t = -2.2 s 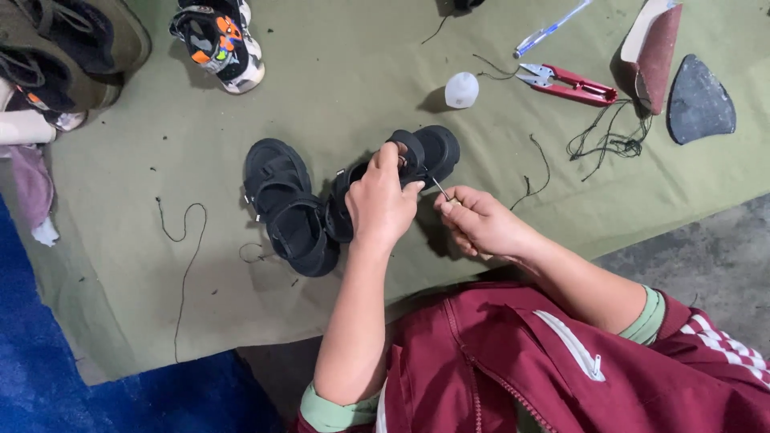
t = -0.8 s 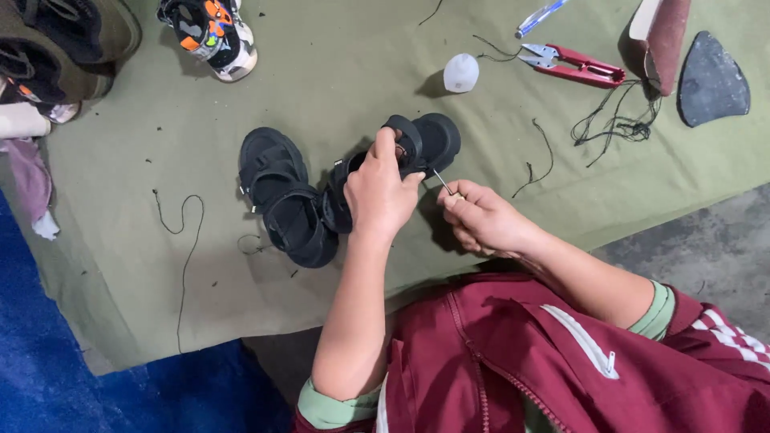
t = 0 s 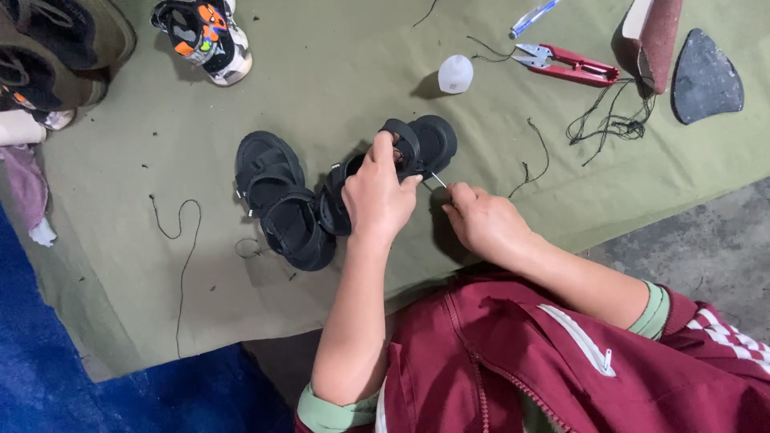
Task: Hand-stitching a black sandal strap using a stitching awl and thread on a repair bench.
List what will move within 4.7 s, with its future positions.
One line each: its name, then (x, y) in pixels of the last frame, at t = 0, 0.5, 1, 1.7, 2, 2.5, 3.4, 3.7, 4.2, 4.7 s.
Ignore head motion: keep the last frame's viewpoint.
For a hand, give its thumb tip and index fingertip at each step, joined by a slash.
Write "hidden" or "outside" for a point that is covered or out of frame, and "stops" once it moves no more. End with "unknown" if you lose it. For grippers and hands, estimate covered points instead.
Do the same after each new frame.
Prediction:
black sandal: (395, 165) (389, 158) (392, 158) (394, 157) (390, 156) (390, 161) (396, 165) (402, 160) (394, 150) (391, 149)
wooden-handled stitching awl: (462, 203) (502, 199) (507, 182) (568, 130) stops
black stitching thread: hidden (457, 158) (464, 146) (452, 152) (440, 166) (433, 178) (437, 188) (435, 183) (450, 175) (511, 196)
left hand: (414, 179)/(391, 144) (412, 172)/(398, 148) (445, 172)/(441, 177) (412, 172)/(389, 164) (397, 165)/(381, 161) (396, 184)/(372, 154) (404, 167)/(401, 163) (410, 179)/(405, 152) (412, 161)/(395, 138) (419, 161)/(392, 134)
right hand: (450, 209)/(455, 197) (491, 206)/(483, 195) (488, 189)/(489, 173) (454, 166)/(459, 161) (451, 186)/(460, 192) (452, 223)/(463, 222) (454, 196)/(439, 198) (461, 194)/(444, 199) (512, 252)/(495, 271) (659, 291)/(665, 321)

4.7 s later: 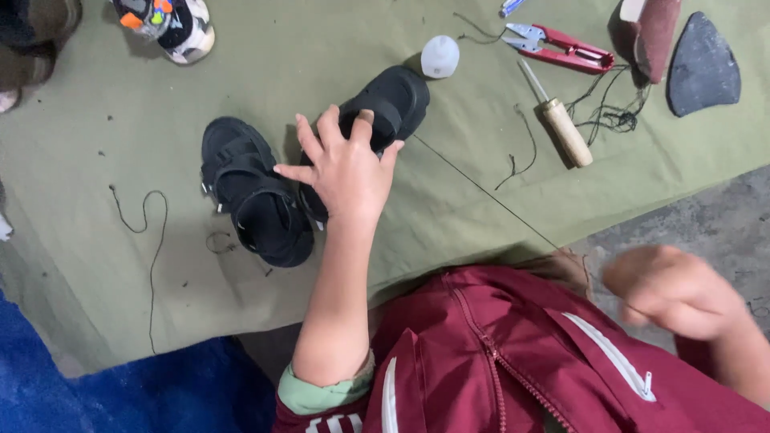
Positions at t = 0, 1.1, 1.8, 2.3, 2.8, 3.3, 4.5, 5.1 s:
black stitching thread: (493, 197) (509, 125) (359, 157) (441, 220) (423, 209) (424, 196) (426, 198) (424, 211)
left hand: (398, 149)/(368, 119) (426, 216)/(432, 216) (128, 268)/(138, 267) (269, 348)/(275, 343) (302, 291)/(298, 274) (412, 255)/(416, 243) (420, 246)/(413, 235) (374, 170)/(365, 171)
right hand: (646, 301)/(649, 327) (627, 13)/(622, 5) (612, 45)/(606, 49) outside (503, 230)/(496, 215) (415, 256)/(411, 242) (440, 241)/(440, 243) (456, 153)/(456, 153)

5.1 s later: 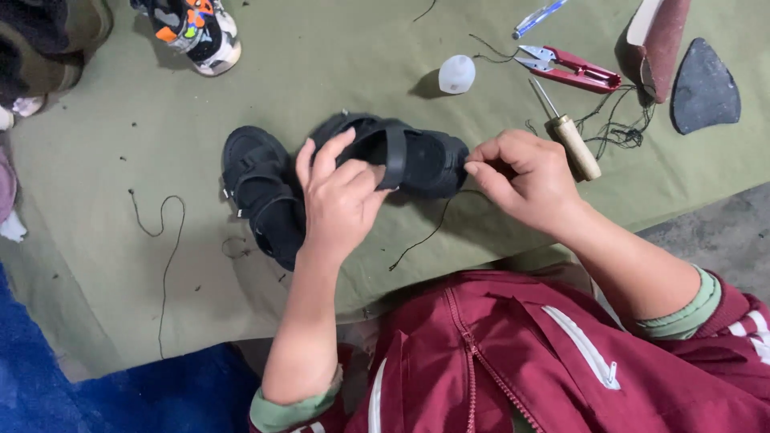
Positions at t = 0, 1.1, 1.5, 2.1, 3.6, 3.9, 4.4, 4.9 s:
black sandal: (392, 156) (434, 157) (439, 153) (441, 153) (431, 144) stops
wooden-handled stitching awl: (569, 135) (569, 135) (569, 135) (569, 135) (519, 205) stops
black stitching thread: (442, 216) (442, 219) (441, 218) (444, 214) (449, 200) stops
left hand: (391, 177)/(382, 178) (450, 184)/(444, 160) (448, 180)/(446, 163) (453, 173)/(451, 162) (434, 173)/(430, 167) stops
right hand: (471, 163)/(472, 163) (474, 156)/(480, 154) (480, 151)/(487, 150) (486, 126)/(495, 122) (526, 221)/(518, 203) (521, 219)/(517, 202) stops

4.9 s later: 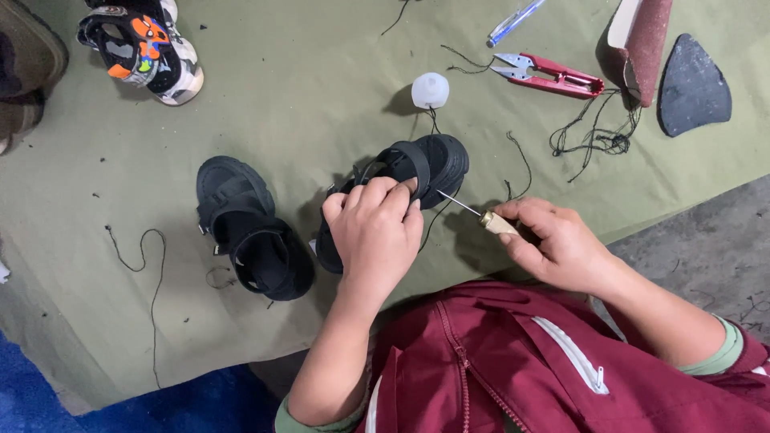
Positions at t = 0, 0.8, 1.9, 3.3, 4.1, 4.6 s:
wooden-handled stitching awl: (497, 224) (496, 223) (498, 215) (504, 158) (482, 126) (526, 183)
black stitching thread: (431, 223) (431, 223) (431, 223) (431, 223) (429, 221) (480, 141)
right hand: (502, 237)/(499, 221) (502, 235)/(496, 216) (513, 236)/(503, 201) (492, 175)/(497, 161) (473, 142)/(482, 139) (514, 207)/(513, 177)

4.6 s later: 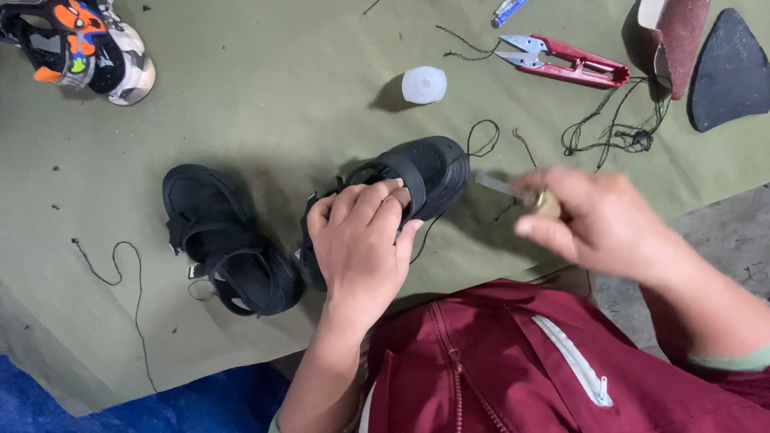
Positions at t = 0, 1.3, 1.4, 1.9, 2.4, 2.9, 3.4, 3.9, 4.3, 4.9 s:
wooden-handled stitching awl: (537, 200) (494, 251) (492, 252) (476, 252) (467, 246) (456, 238) (455, 229) (469, 228) (469, 231) (499, 257)
black stitching thread: (481, 140) (481, 140) (481, 140) (481, 140) (481, 140) (481, 140) (481, 140) (481, 140) (481, 140) (458, 159)
left hand: (421, 216)/(405, 203) (416, 215)/(404, 206) (415, 216)/(405, 205) (416, 215)/(406, 207) (417, 213)/(404, 213) (413, 211)/(401, 213) (413, 209)/(398, 218) (415, 215)/(399, 220) (414, 216)/(401, 219) (414, 210)/(404, 207)
right hand: (522, 223)/(521, 185) (493, 265)/(488, 237) (492, 265)/(487, 236) (479, 263)/(473, 239) (474, 252)/(464, 263) (464, 250)/(443, 231) (464, 243)/(440, 227) (456, 243)/(451, 215) (457, 243)/(448, 231) (464, 159)/(464, 147)

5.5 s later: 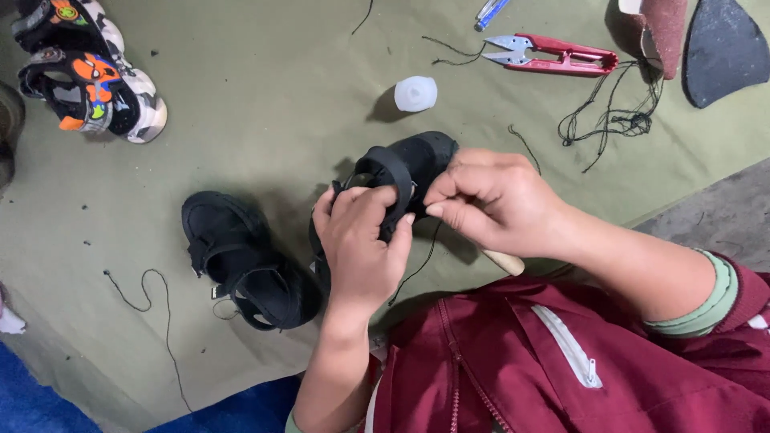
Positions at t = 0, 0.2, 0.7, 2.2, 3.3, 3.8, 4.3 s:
wooden-handled stitching awl: (498, 256) (498, 256) (498, 256) (486, 256) (497, 261) (527, 232) (496, 212)
black stitching thread: (433, 229) (433, 232) (421, 238) (412, 255) (427, 227) stops
left hand: (411, 214)/(402, 205) (412, 215)/(409, 214) (416, 204)/(409, 217) (417, 213)/(412, 220) (420, 228)/(394, 191) (409, 215)/(382, 173) (419, 216)/(383, 173)
right hand: (433, 206)/(433, 205) (424, 193)/(423, 194) (463, 194)/(466, 167) (446, 228)/(432, 236) (464, 240)/(428, 223) (499, 209)/(482, 174) (476, 218)/(469, 207)

